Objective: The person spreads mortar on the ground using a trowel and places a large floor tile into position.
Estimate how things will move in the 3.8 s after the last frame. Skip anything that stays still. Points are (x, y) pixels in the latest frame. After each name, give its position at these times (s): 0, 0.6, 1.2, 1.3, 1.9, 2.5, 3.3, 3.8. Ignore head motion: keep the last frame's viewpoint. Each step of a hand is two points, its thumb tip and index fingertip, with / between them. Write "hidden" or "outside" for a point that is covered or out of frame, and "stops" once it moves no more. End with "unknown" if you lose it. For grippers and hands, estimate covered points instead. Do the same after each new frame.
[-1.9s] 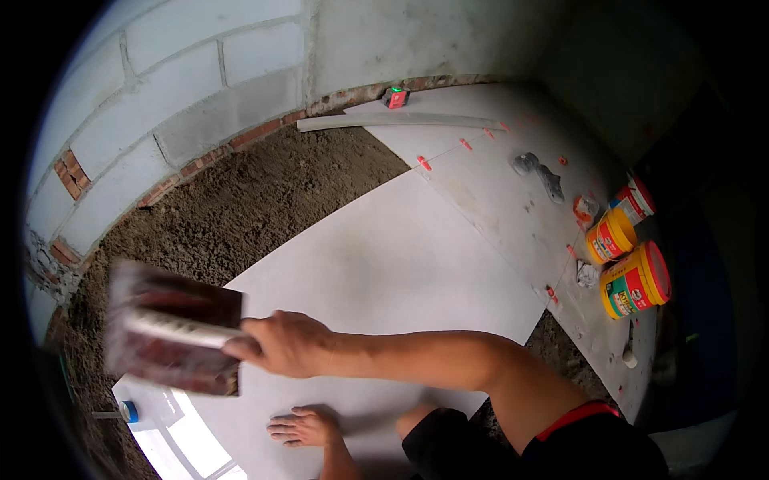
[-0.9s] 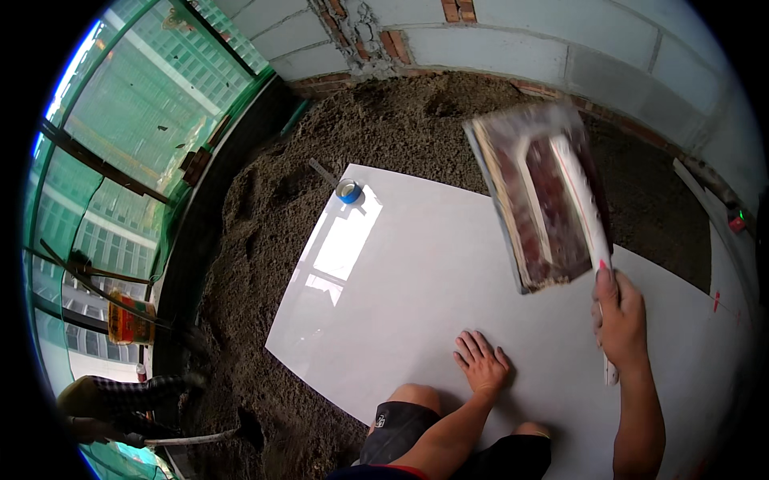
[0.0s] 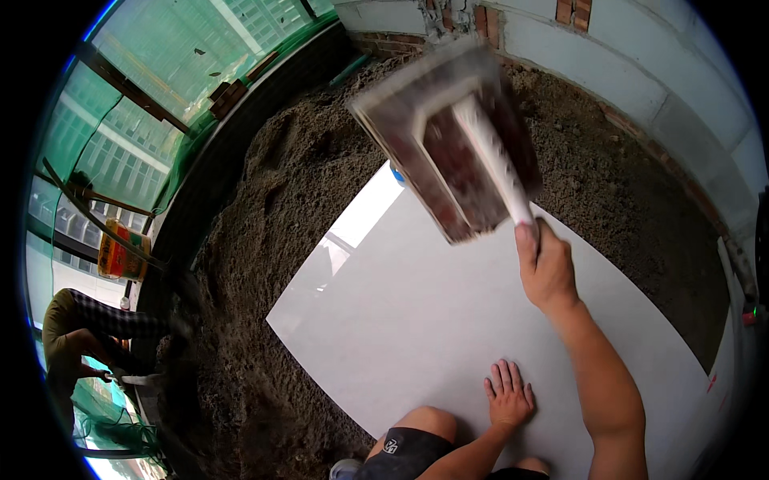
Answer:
rectangular tile beating paddle with white handle: (454, 142) (561, 338) (445, 324) (457, 327) (389, 324) (428, 193) (392, 95) (400, 107)
left hand: (531, 384)/(512, 363) (462, 326)/(429, 306) (374, 363)/(344, 358) (376, 360)/(347, 356) (371, 366)/(344, 362) (390, 348)/(360, 336) (396, 337)/(367, 323) (404, 338)/(376, 319)
right hand: (522, 233)/(531, 244) (572, 367)/(567, 392) (474, 358)/(489, 355) (479, 358)/(496, 360) (416, 346)/(439, 352) (469, 264)/(485, 272) (464, 169)/(474, 201) (484, 151)/(495, 199)

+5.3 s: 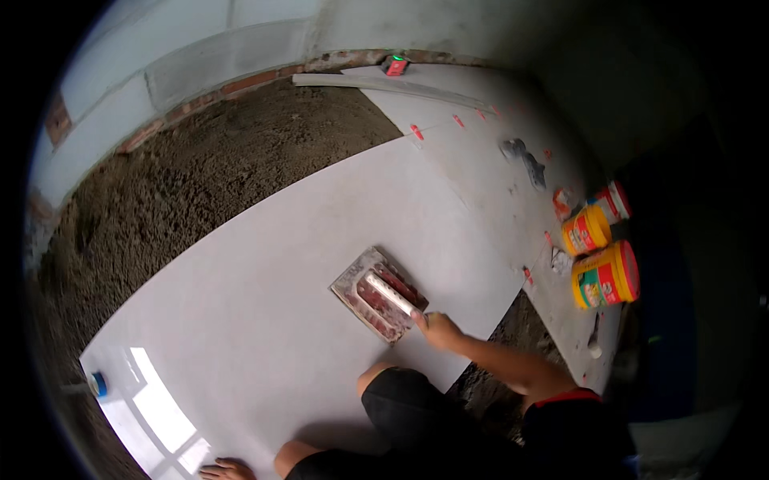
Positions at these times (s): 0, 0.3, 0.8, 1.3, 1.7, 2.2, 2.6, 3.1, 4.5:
rectangular tile beating paddle with white handle: (380, 294) (351, 271) (352, 255) (355, 243) (353, 243) (349, 254) (367, 297) (476, 263) (340, 373)
blue-taped cup with steel ruler: (96, 384) (96, 384) (91, 392) outside stops
left hand: (216, 458)/(202, 469) (200, 441)/(182, 445) (118, 384)/(97, 380) outside outside outside outside outside outside
right hand: (413, 317)/(426, 332) (393, 284)/(401, 291) (387, 262)/(391, 268) (393, 242)/(399, 243) (392, 244)/(395, 245) (389, 261)/(398, 272) (402, 304)/(417, 320) (470, 335)/(458, 334) (384, 363)/(397, 352)

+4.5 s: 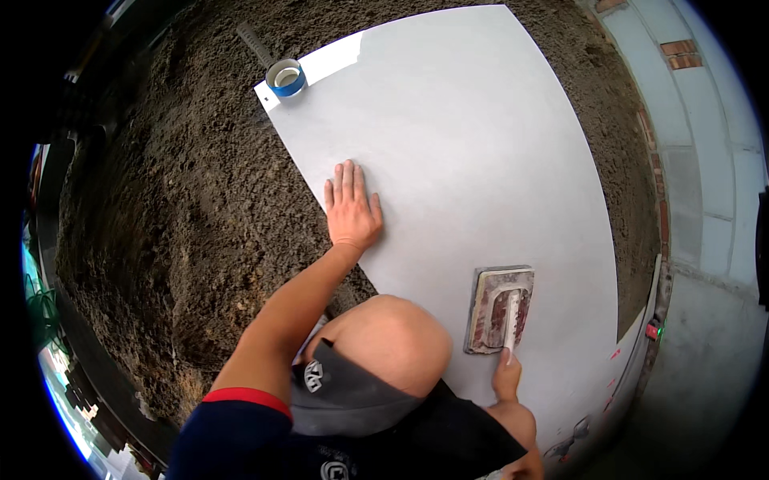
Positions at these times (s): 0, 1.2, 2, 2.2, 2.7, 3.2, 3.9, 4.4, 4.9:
rectangular tile beating paddle with white handle: (501, 311) (476, 192) (403, 57) outside outside (384, 77) (397, 6) (492, 178) (413, 90)
left hand: (387, 191)/(370, 160) (382, 193)/(357, 167) (371, 196)/(345, 172) unknown
right hand: (521, 355)/(519, 363) (512, 214)/(517, 237) (478, 75)/(483, 127) outside/(514, 45) (514, 14)/(504, 75) (457, 95)/(468, 143) (513, 57)/(500, 112) (540, 216)/(537, 250) (471, 133)/(480, 163)

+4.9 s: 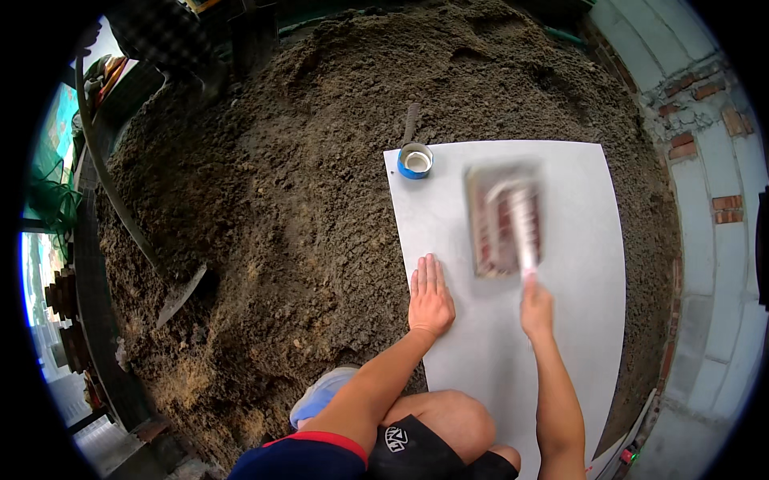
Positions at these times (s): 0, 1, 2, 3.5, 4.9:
rectangular tile beating paddle with white handle: (507, 220) (529, 306) (488, 367) (508, 258) (512, 267)
left hand: (446, 290)/(434, 264) (415, 295)/(414, 236) (414, 293)/(406, 238) unknown
right hand: (540, 275)/(535, 296) (560, 352)/(534, 377) (492, 417)/(489, 422) (527, 288)/(516, 318) (543, 310)/(530, 343)

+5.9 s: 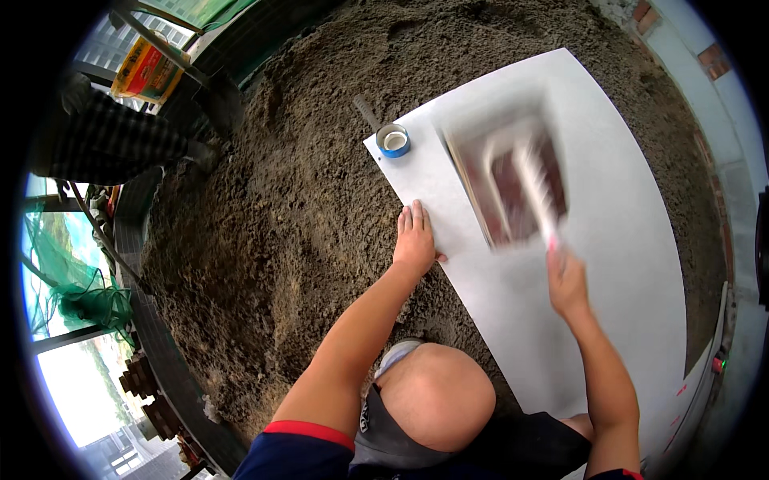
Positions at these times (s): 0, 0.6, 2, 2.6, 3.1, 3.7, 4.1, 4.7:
rectangular tile beating paddle with white handle: (509, 178) (585, 355) (664, 329) (661, 386) (595, 410) (661, 366) (691, 313) (685, 349)
left hand: (444, 256)/(420, 208) (425, 252)/(408, 208) (494, 287)/(494, 243) (506, 277)/(520, 241) (504, 285)/(528, 246) (587, 323)/(602, 297) (584, 316)/(598, 292) (587, 308)/(600, 287)
right hand: (550, 250)/(553, 249) (575, 391)/(562, 406) (643, 359)/(620, 366) (646, 403)/(622, 408) (579, 426)/(553, 434) (646, 390)/(625, 388) (659, 360)/(647, 359) (641, 404)/(628, 408)

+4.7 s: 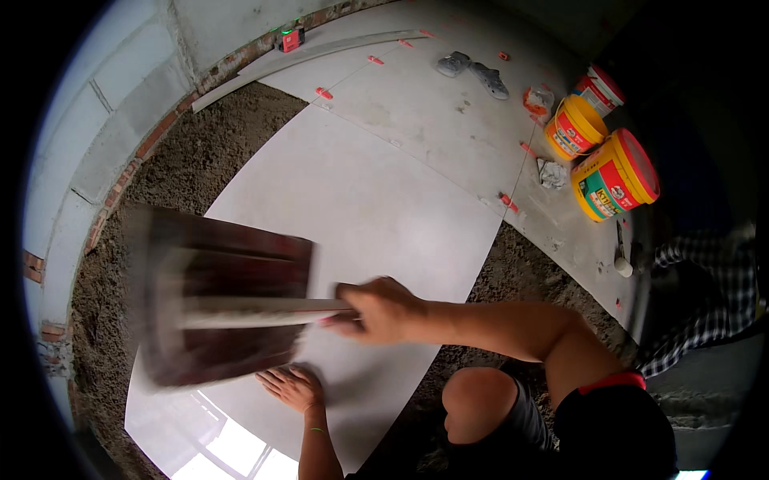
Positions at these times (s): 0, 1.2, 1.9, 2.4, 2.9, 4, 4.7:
rectangular tile beating paddle with white handle: (222, 300) (259, 354) (212, 434) (271, 340) (298, 309) (233, 329) (233, 329)
blue-taped cup with steel ruler: hidden outside outside outside outside (141, 440) (140, 440)
left hand: (291, 366)/(264, 364) (296, 440)/(290, 464) (289, 441)/(284, 462) (292, 435)/(286, 456) (230, 402)/(227, 421) (153, 435)/(147, 435) (153, 425)/(145, 426)
right hand: (332, 323)/(356, 309) (293, 340)/(319, 332) (223, 412)/(239, 394) (304, 323)/(330, 313) (340, 289)/(369, 294) (219, 356)/(212, 336) (220, 356)/(213, 336)

